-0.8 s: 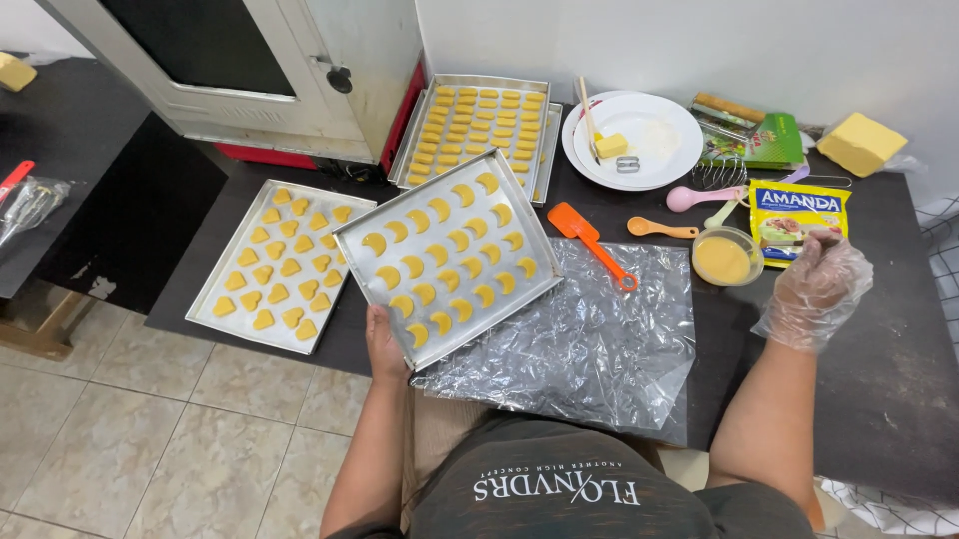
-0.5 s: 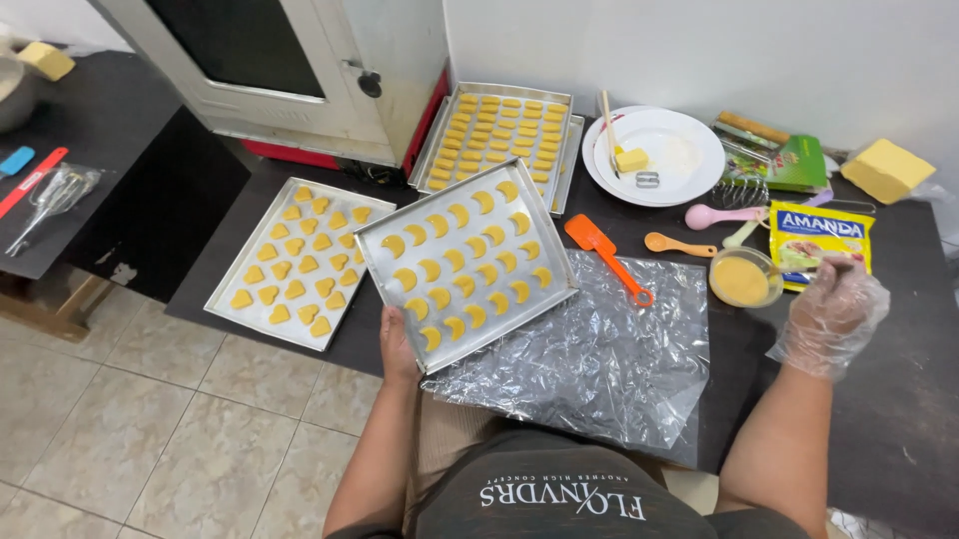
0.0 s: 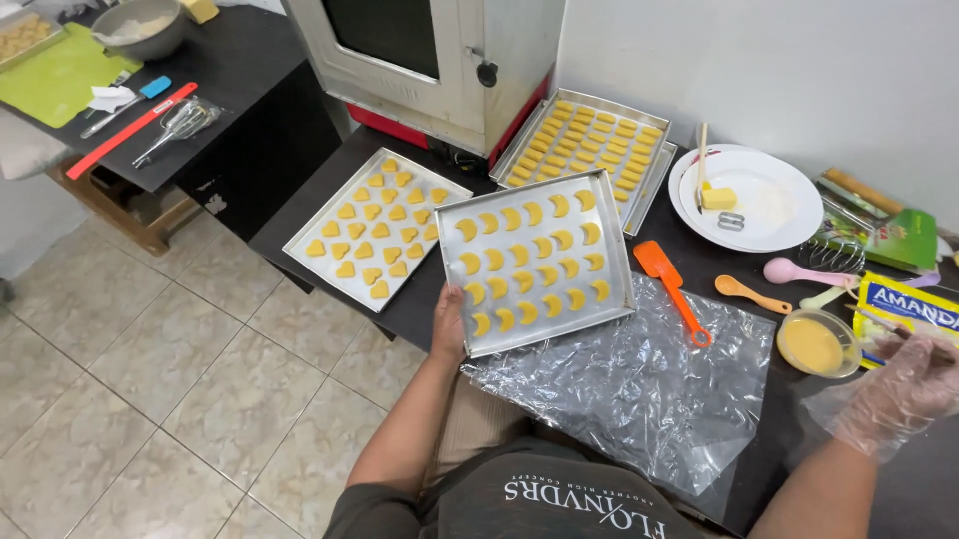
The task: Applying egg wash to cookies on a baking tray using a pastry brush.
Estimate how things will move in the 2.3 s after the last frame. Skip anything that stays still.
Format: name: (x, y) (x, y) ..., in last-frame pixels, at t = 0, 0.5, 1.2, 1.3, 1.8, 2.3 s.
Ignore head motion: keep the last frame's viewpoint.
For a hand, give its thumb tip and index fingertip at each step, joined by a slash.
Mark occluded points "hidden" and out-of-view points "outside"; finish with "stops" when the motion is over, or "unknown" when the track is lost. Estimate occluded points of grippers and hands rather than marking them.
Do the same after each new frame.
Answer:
small thin pastry brush: (874, 343) (606, 265) (489, 262) (489, 264) (491, 271) (495, 272)
right hand: (927, 337)/(923, 340) (632, 278)/(635, 274) (498, 270)/(497, 269) (496, 273)/(495, 271) (498, 284)/(501, 285) (501, 285)/(506, 288)

